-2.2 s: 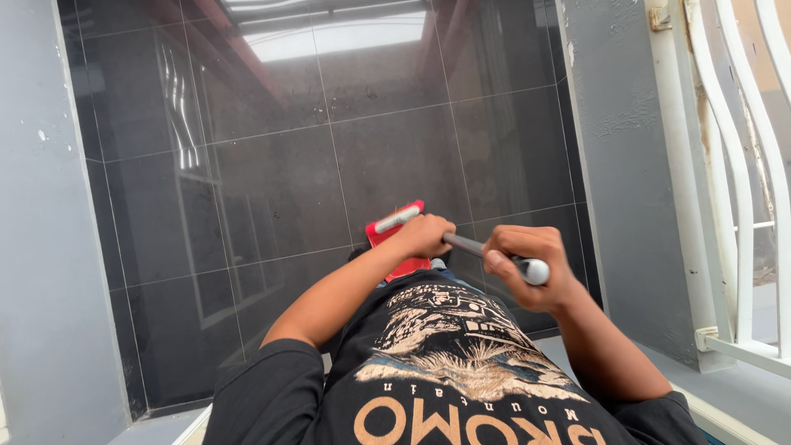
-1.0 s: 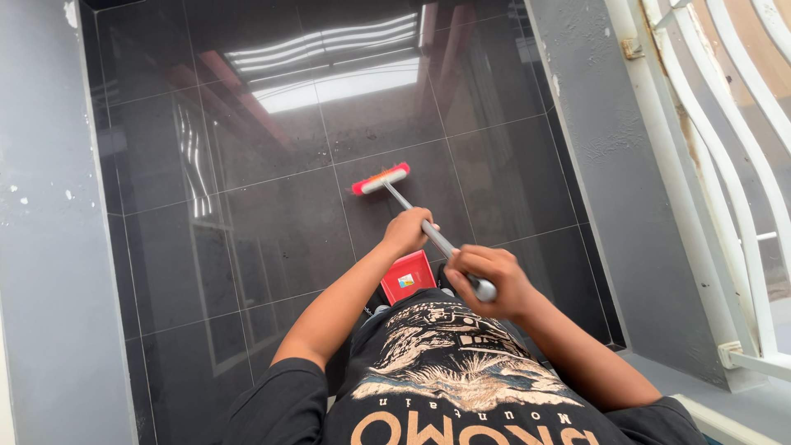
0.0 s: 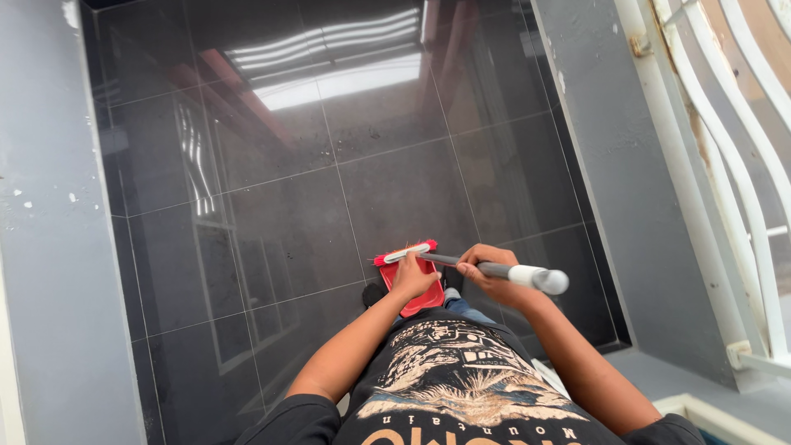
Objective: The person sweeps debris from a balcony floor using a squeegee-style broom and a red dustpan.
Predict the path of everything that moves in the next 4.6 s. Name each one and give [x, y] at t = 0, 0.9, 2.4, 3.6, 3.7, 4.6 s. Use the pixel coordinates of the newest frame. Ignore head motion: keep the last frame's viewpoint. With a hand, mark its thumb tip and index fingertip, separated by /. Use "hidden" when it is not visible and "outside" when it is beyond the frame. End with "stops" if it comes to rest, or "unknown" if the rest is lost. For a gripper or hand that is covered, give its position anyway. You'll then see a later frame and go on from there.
red and white broom with gray handle: [408, 252] [476, 187] [524, 207] [405, 128] [411, 124] [436, 88]
red dustpan: [423, 294] [427, 244] [488, 146] [386, 22] [388, 22] outside
left hand: [442, 275]/[423, 250] [446, 313]/[434, 301] [421, 162]/[419, 170] [376, 42]/[379, 64] [375, 39]/[376, 54] [368, 3]/[359, 13]
right hand: [458, 267]/[466, 269] [557, 275]/[551, 274] [491, 250]/[493, 250] [356, 60]/[356, 75] [353, 55]/[351, 68] [356, 11]/[357, 22]

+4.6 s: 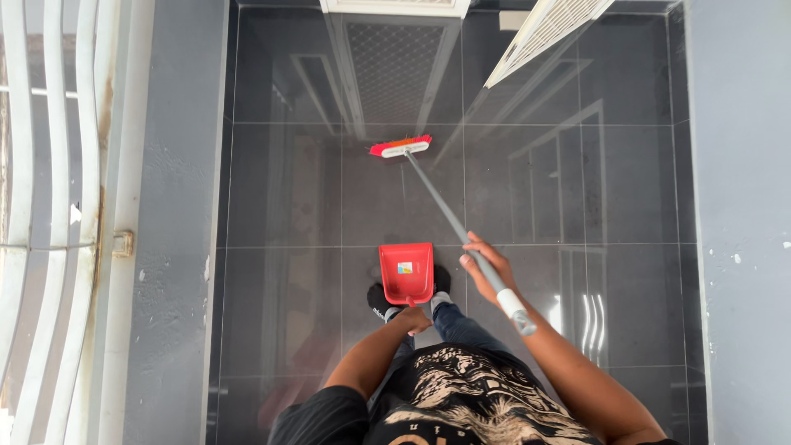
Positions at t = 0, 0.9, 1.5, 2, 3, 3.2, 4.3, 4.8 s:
red and white broom with gray handle: [404, 148] [420, 139] [417, 206] [385, 194] [412, 228] [421, 237] [429, 238] [410, 263]
red dustpan: [407, 272] [467, 329] stops
left hand: [423, 331]/[431, 330] [450, 209]/[443, 202] [475, 251]/[466, 250] [452, 251]/[438, 244] [478, 258]/[464, 256] [491, 270]/[485, 258] [466, 281]/[464, 277] [468, 297]/[466, 292]
right hand: [464, 259]/[466, 248] [448, 255]/[454, 250] [510, 322]/[511, 319] [487, 309]/[488, 310] [526, 300]/[536, 304] [547, 317]/[554, 327] [526, 351]/[535, 357] [557, 377]/[565, 383]

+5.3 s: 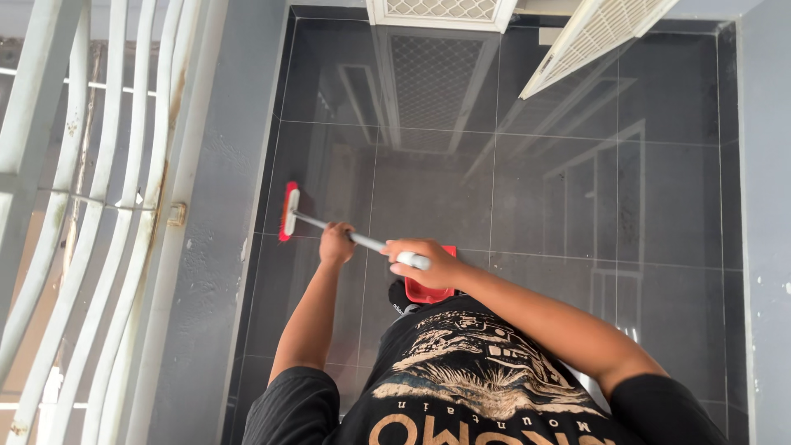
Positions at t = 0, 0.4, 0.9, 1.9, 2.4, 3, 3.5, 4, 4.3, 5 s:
red and white broom with gray handle: [292, 211] [320, 215] [419, 211] [454, 182] [448, 235] [473, 221] [604, 222] [698, 237] [664, 218] [641, 213]
left hand: [355, 238]/[353, 230] [402, 249]/[398, 240] [481, 255]/[484, 249] [479, 241]/[480, 237] [486, 278]/[486, 272] [501, 287]/[495, 279] [609, 292]/[595, 279] [620, 267]/[606, 268] [591, 260]/[574, 258] [567, 256]/[548, 252]
right hand: [393, 267]/[390, 259] [434, 266]/[427, 258] [548, 288]/[546, 284] [511, 288]/[517, 296] [548, 318]/[557, 330] [530, 347]/[545, 352] [534, 244]/[540, 237] [588, 248]/[601, 250] [559, 241]/[568, 245] [555, 244]/[549, 235]

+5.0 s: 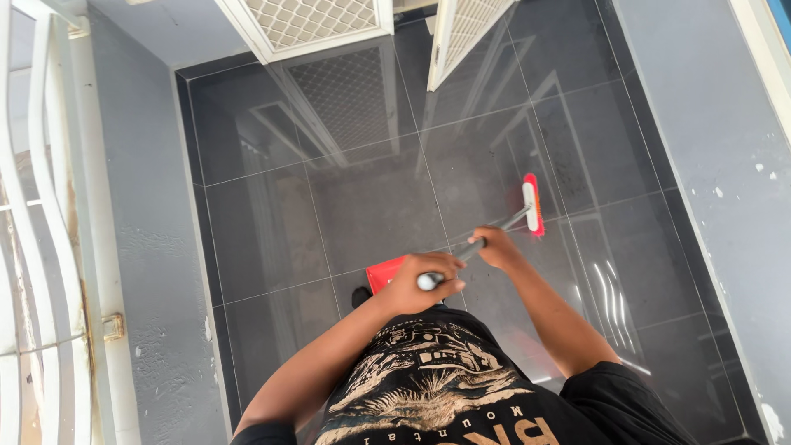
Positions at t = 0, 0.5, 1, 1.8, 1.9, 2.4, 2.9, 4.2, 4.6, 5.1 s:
red and white broom with gray handle: [531, 205] [507, 213] [552, 201] [559, 168] [552, 164] [481, 182] [542, 162] [534, 165] [462, 153] [544, 141]
left hand: [461, 283]/[443, 285] [449, 280]/[434, 279] [486, 264]/[469, 262] [471, 239]/[452, 242] [479, 244]/[462, 244] [461, 246]/[442, 246] [469, 240]/[458, 239] [476, 235]/[466, 233] [467, 246]/[457, 245] [472, 224]/[465, 222]
right hand: [478, 246]/[471, 240] [451, 242]/[463, 244] [489, 232]/[498, 235] [488, 206]/[492, 206] [482, 204]/[492, 205] [446, 211]/[449, 211] [476, 198]/[481, 195] [470, 198]/[478, 196] [434, 198]/[443, 196] [481, 185]/[484, 182]

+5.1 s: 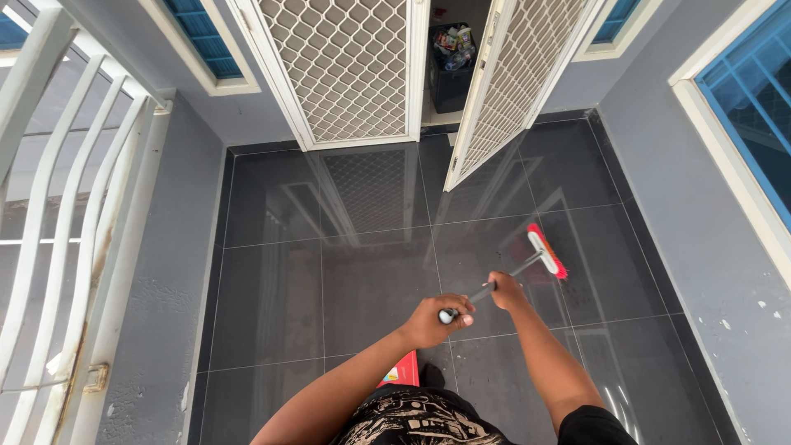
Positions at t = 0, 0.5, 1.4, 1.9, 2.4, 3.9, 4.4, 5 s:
red and white broom with gray handle: [544, 252] [495, 257] [535, 242] [469, 245] [543, 250] [449, 263] [471, 241] [428, 253]
left hand: [472, 320]/[466, 317] [472, 330]/[460, 328] [494, 317]/[485, 310] [475, 311]/[464, 312] [487, 314]/[478, 313] [456, 331]/[449, 328] [452, 324]/[448, 323] [440, 344]/[430, 349]
right hand: [485, 284]/[488, 282] [457, 289]/[466, 290] [496, 286]/[486, 277] [450, 282]/[450, 282] [496, 284]/[492, 277] [428, 290]/[433, 294] [435, 284]/[439, 280] [417, 292]/[419, 292]

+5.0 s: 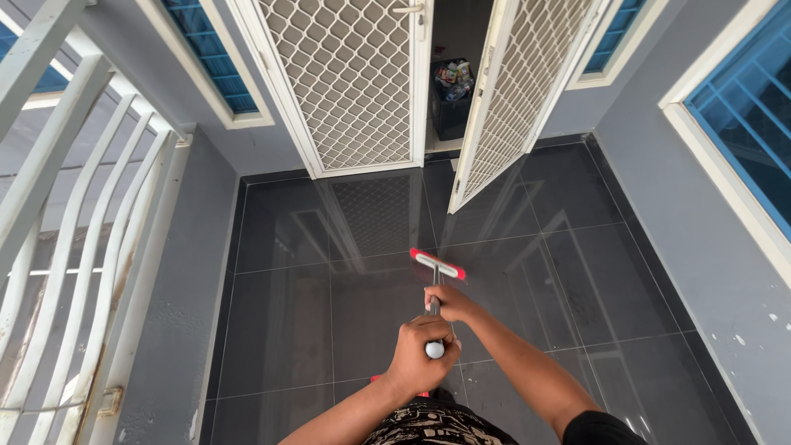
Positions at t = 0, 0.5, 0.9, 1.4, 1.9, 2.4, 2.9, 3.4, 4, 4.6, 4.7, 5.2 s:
red and white broom with gray handle: [436, 265] [427, 258] [425, 262] [425, 263] [398, 273] [402, 285] [400, 265] [412, 301] [368, 263] [370, 297] [356, 290] [353, 297]
left hand: [452, 345]/[443, 349] [448, 342]/[436, 343] [418, 348]/[430, 298] [438, 346]/[441, 341] [443, 334]/[430, 332] [440, 355]/[430, 346] [439, 340]/[431, 337] [450, 366]/[444, 356] [417, 332]/[410, 327] [415, 361]/[412, 353] [403, 349]/[405, 342] [409, 362]/[406, 356]
right hand: [427, 306]/[429, 306] [414, 319]/[423, 303] [423, 324]/[432, 316] [413, 365]/[422, 367] [399, 369]/[414, 369] [416, 373]/[424, 377] [412, 376]/[417, 376] [436, 379]/[440, 382] [396, 366]/[399, 366] [397, 395]/[410, 399] [393, 388]/[406, 388] [401, 391]/[414, 394]

